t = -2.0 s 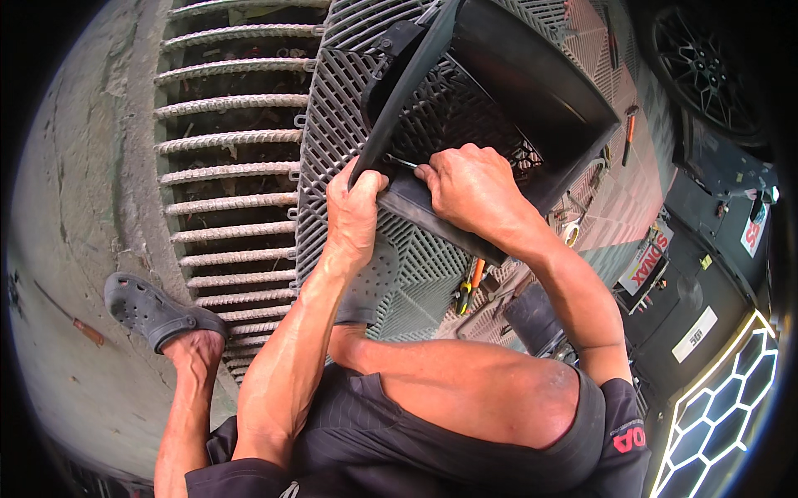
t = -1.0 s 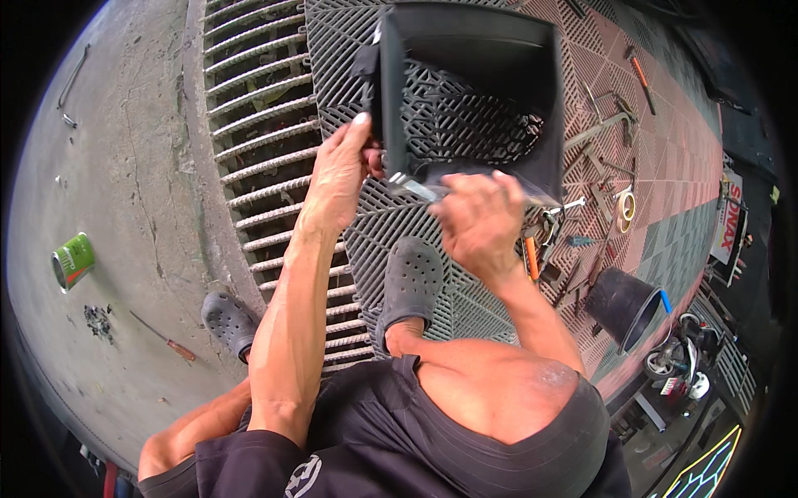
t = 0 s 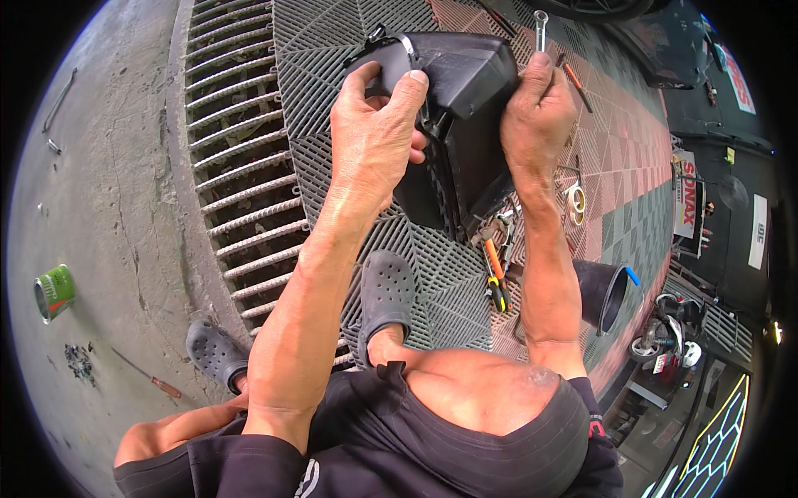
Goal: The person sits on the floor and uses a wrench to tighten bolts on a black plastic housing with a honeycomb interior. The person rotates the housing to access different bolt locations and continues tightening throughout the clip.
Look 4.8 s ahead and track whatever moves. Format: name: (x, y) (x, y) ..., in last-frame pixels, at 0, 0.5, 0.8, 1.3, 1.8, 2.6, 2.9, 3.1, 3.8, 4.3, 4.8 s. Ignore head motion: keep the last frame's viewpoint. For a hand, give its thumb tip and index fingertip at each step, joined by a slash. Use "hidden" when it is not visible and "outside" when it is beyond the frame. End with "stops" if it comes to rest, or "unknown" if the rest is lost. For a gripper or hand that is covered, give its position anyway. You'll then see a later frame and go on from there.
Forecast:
black plastic housing with honeycomb mesh: (446, 124) (444, 135) (443, 112) (413, 119) (384, 143) (393, 145) (391, 137) (380, 140) (394, 143) (397, 147) (393, 157)
small silver wrench: (541, 42) (538, 57) (564, 60) (372, 231) (361, 197) (324, 193) (324, 190) (318, 191) (358, 183) (331, 188) (325, 210)
left hand: (428, 77)/(380, 74) (423, 75)/(379, 75) (371, 79)/(396, 93) (325, 132)/(355, 143) (271, 162)/(315, 146) (269, 161)/(319, 149) (276, 158)/(319, 145) (261, 157)/(304, 141) (278, 154)/(331, 147) (257, 159)/(331, 143) (219, 164)/(313, 142)
right hand: (540, 53)/(522, 82) (534, 67)/(514, 91) (548, 72)/(533, 95) (385, 244)/(404, 226) (383, 196)/(388, 213) (339, 185)/(358, 181) (343, 181)/(359, 170) (336, 180)/(350, 174) (384, 183)/(401, 195) (357, 176)/(374, 167) (345, 217)/(363, 224)

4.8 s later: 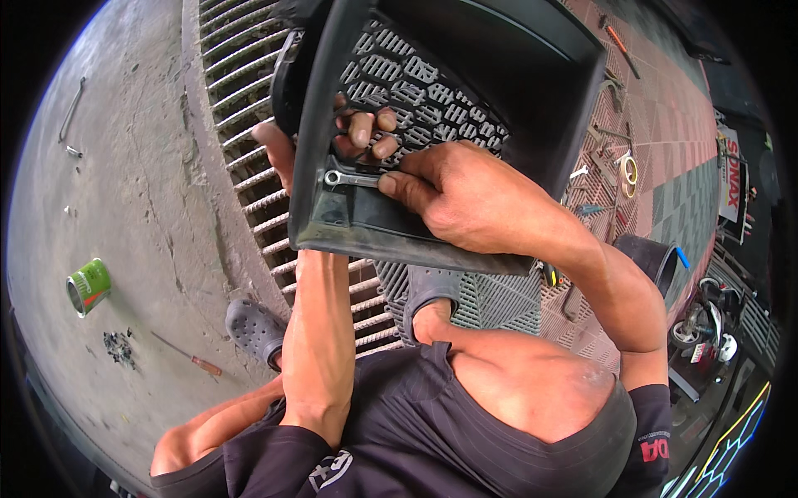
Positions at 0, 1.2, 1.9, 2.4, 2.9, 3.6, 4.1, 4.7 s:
black plastic housing with honeycomb mesh: (436, 118) (408, 130) (417, 131) (422, 134) (419, 136) (417, 138) (426, 131) (424, 140)
small silver wrench: (362, 181) (343, 171) (359, 184) (362, 170) (351, 162) (353, 172) (382, 162) (357, 164)
left hand: (238, 142)/(341, 106) (269, 136)/(328, 114) (268, 139)/(334, 116) (267, 127)/(335, 110) (269, 126)/(322, 112) (267, 139)/(326, 117) (267, 126)/(344, 108) (267, 123)/(329, 113)
right hand: (385, 188)/(406, 195) (376, 147)/(392, 137) (382, 187)/(396, 188) (388, 156)/(386, 146) (376, 155)/(382, 132) (387, 145)/(393, 140) (413, 163)/(434, 170) (386, 141)/(385, 131)

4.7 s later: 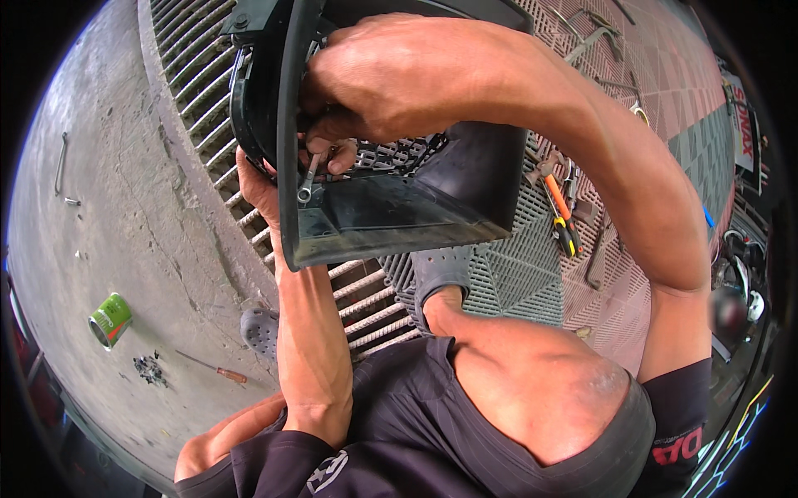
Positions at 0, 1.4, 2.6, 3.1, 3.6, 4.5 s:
black plastic housing with honeycomb mesh: (393, 124) (382, 124) (383, 124) (387, 128) (389, 127) (398, 72)
small silver wrench: (313, 171) (315, 173) (315, 176) (328, 161) (313, 171) hidden
left hand: (226, 145)/(283, 120) (222, 156)/(283, 117) (223, 156)/(286, 118) (231, 147)/(293, 116) (234, 143)/(283, 122) (269, 101)/(331, 86)
right hand: (336, 140)/(339, 127) (347, 146)/(366, 133) (339, 157)/(355, 144) (356, 144)/(377, 140) (336, 143)/(338, 128) (389, 150)/(413, 146)

